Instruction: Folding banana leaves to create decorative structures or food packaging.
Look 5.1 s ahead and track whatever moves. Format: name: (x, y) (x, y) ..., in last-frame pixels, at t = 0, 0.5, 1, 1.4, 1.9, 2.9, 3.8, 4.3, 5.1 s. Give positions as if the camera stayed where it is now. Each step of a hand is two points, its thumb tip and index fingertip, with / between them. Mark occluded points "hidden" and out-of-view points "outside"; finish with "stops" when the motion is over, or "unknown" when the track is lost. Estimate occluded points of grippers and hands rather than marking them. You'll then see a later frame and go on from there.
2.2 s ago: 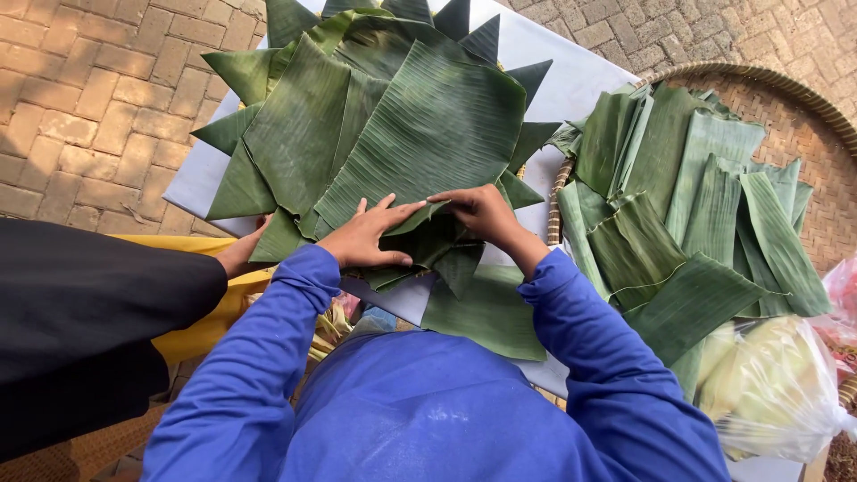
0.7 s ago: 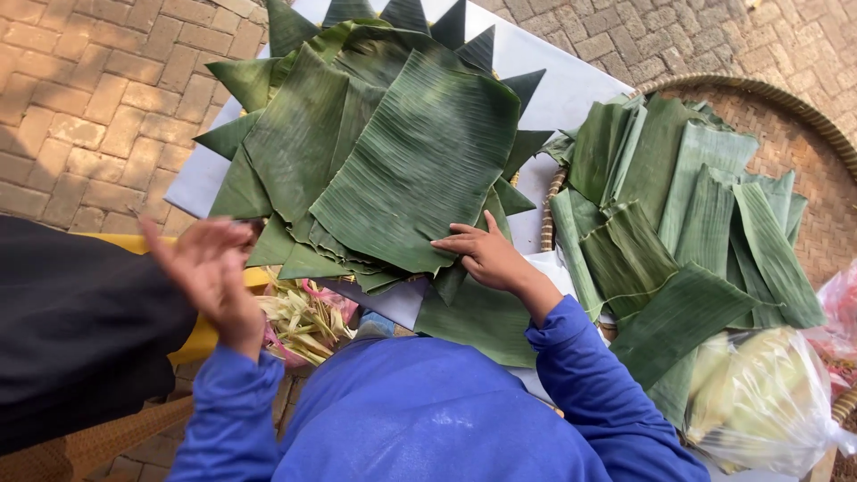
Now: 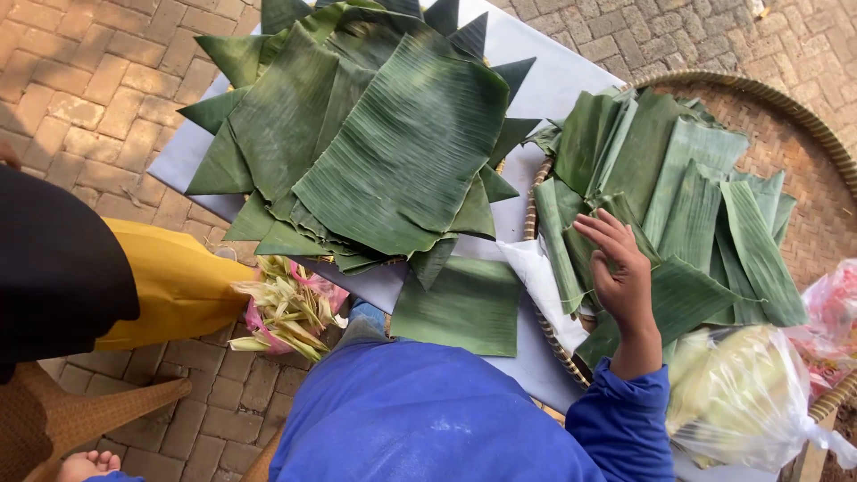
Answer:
metal scissors: hidden hidden hidden hidden hidden hidden hidden (211, 220) (340, 184)
broad pale green banana leaf piece: (690, 161) (690, 161) (690, 161) (690, 161) (690, 161) (690, 161) (690, 161) (800, 205) (766, 233)
long pale green banana leaf piece: (762, 252) (762, 252) (762, 252) (762, 252) (764, 238) (758, 171) (826, 283) stops
left hand: (72, 447)/(93, 446) (326, 251)/(315, 219) (465, 260)/(486, 243) (477, 301)/(498, 294) (464, 298)/(487, 294) (508, 247)/(525, 224) (495, 254)/(512, 236) (180, 182)/(190, 167) (320, 207)/(324, 188)
right hand: (598, 255)/(576, 227) (623, 267)/(613, 240) (687, 289)/(698, 273) (726, 272)/(733, 262) (806, 271)/(813, 266) (787, 210)/(785, 203) (708, 224)/(749, 198) (766, 246)/(789, 221) (487, 211)/(475, 199)

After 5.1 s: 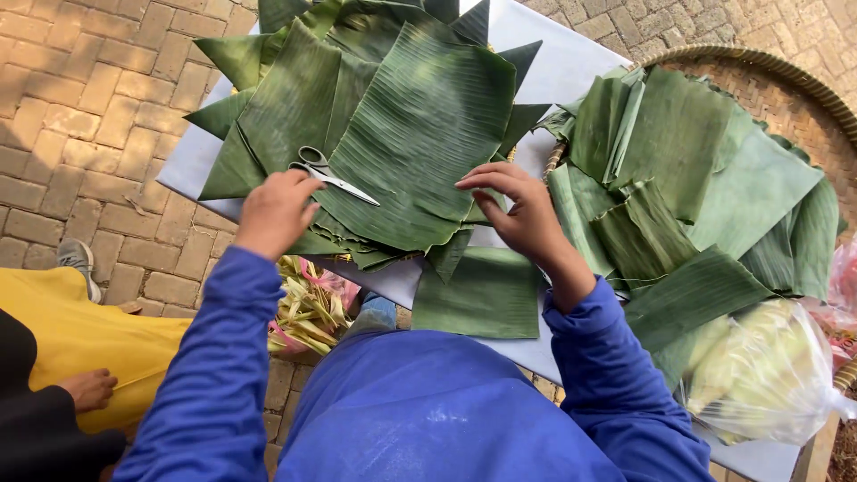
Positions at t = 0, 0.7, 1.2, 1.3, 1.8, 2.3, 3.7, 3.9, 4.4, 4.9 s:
metal scissors: (329, 178) (377, 176) (429, 227) (439, 232) (514, 224) (503, 231) (464, 230) (459, 233) stops
left hand: (312, 204)/(314, 183) (375, 168)/(371, 156) (427, 213)/(430, 205) (433, 221)/(435, 213) (426, 260)/(439, 217) (426, 242)/(430, 231) (423, 245)/(430, 238) (424, 248)/(429, 240) (423, 248)/(429, 236) (421, 255)/(428, 235)
right hand: (481, 193)/(467, 181) (453, 226)/(442, 199) (460, 260)/(435, 233) (451, 282)/(433, 246) (541, 245)/(523, 217) (528, 265)/(506, 221) (482, 247)/(457, 222) (480, 249)/(452, 224) (480, 245)/(453, 223) (479, 253)/(456, 224)

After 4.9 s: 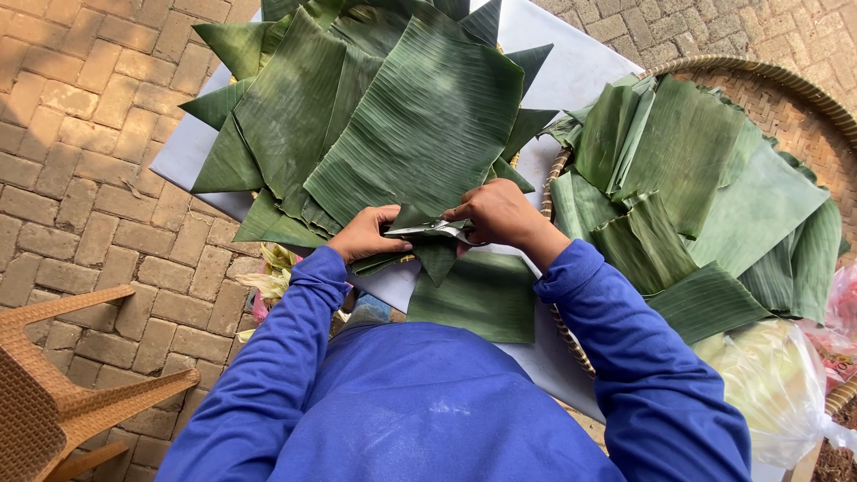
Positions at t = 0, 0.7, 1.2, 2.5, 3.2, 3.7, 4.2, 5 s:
metal scissors: (445, 230) (449, 229) (447, 229) (445, 234) (445, 232) (514, 213) (592, 243) (486, 207)
left hand: (407, 247)/(416, 227) (393, 246)/(412, 213) (394, 246)/(413, 215) (394, 253)/(415, 217) (396, 252)/(414, 212) (401, 238)/(413, 211) (424, 252)/(444, 250) (398, 201)/(411, 189)
right hand: (466, 249)/(445, 218) (464, 262)/(448, 221) (462, 257)/(449, 220) (454, 261)/(440, 228) (456, 261)/(440, 228) (495, 235)/(491, 196) (563, 271)/(573, 235) (513, 228)/(498, 196)

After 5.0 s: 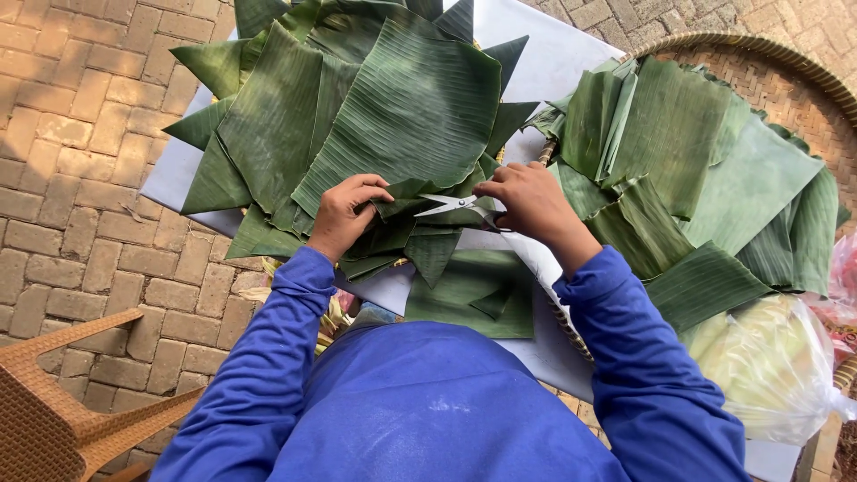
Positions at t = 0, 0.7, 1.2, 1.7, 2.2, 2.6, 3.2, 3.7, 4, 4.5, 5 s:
metal scissors: (465, 204) (471, 200) (523, 203) (515, 200) (485, 204) (486, 175) (506, 150) (538, 100) (491, 78) (354, 168) (229, 170)
left hand: (375, 206)/(387, 193) (397, 233)/(391, 221) (407, 260)/(429, 222) (421, 226)/(439, 181) (432, 221)/(451, 178) (434, 222)/(456, 184) (440, 203)/(455, 160) (442, 211)/(460, 168) (376, 156)/(378, 116) (191, 173)/(165, 155) (219, 200)/(199, 180)
right hand: (494, 222)/(476, 192) (498, 209)/(478, 185) (549, 238)/(535, 196) (491, 224)/(514, 208) (471, 215)/(481, 201) (468, 205)/(482, 194) (493, 175)/(505, 161) (509, 131)/(536, 116) (469, 113)/(494, 87) (366, 193)/(356, 157) (233, 203)/(246, 173)

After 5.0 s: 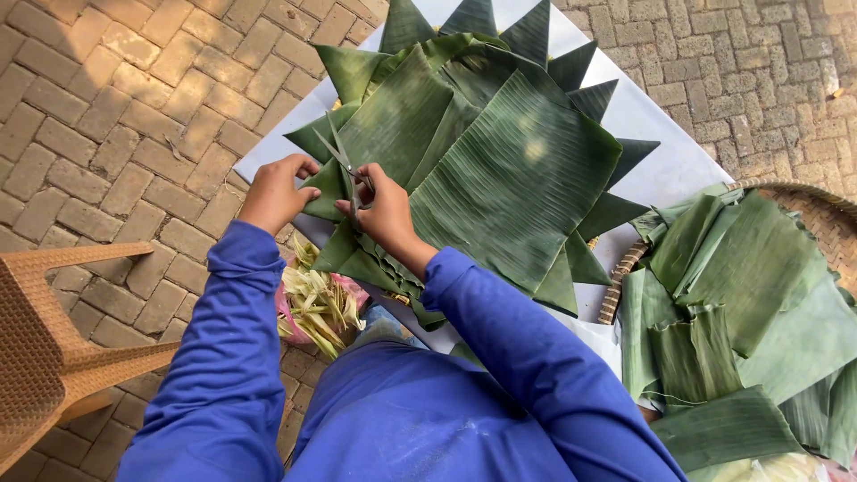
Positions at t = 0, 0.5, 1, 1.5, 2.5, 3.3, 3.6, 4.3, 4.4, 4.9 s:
metal scissors: (347, 170) (347, 183) (378, 239) (361, 304) (436, 340) (492, 272) (489, 263) (551, 246) (543, 236) (613, 299)
left hand: (319, 192)/(308, 167) (320, 184)/(303, 171) (321, 252)/(315, 269) (317, 245)/(312, 268) (378, 299)/(391, 288) (449, 296)/(469, 271) (456, 294)/(468, 278) (472, 255)/(490, 190) (463, 268)/(489, 193) (464, 264)/(495, 190)
right hand: (339, 204)/(361, 178) (340, 207)/(347, 183) (359, 241)/(368, 213) (391, 301)/(369, 288) (457, 327)/(445, 314) (487, 289)/(498, 266) (484, 288)/(494, 264) (522, 269)/(541, 245) (517, 261)/(538, 233) (575, 319)/(610, 300)

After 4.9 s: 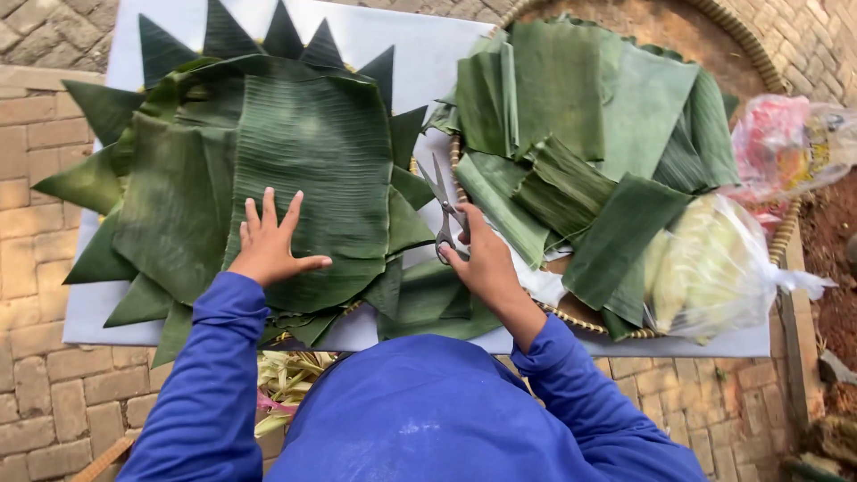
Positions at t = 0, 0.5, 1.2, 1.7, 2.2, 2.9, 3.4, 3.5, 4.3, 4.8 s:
metal scissors: (446, 214) (445, 250) stops
glossy green banana leaf piece with curled edge: (482, 102) (482, 102) (571, 105) (481, 168) (481, 146) (767, 133) (472, 130) (399, 116) (216, 193) (212, 186)
narrow rolled banana leaf strip: (509, 100) (509, 100) (480, 117) (401, 192) (370, 206) (445, 186) hidden hidden hidden hidden
left hand: (330, 276)/(307, 198) (364, 239)/(358, 193) (549, 171)/(536, 137) (425, 178)/(416, 158) (377, 186)/(361, 170) (467, 179)/(432, 133) (378, 224)/(283, 118) (237, 212)/(155, 154) (182, 263)/(122, 239) (258, 227)/(212, 188)
right hand: (438, 251)/(452, 214) (483, 251)/(495, 228) (673, 183)/(665, 117) (564, 172)/(581, 156) (599, 121)/(602, 134) outside (627, 65)/(599, 83) outside/(456, 5) (197, 97)/(215, 91) (184, 119)/(173, 104)

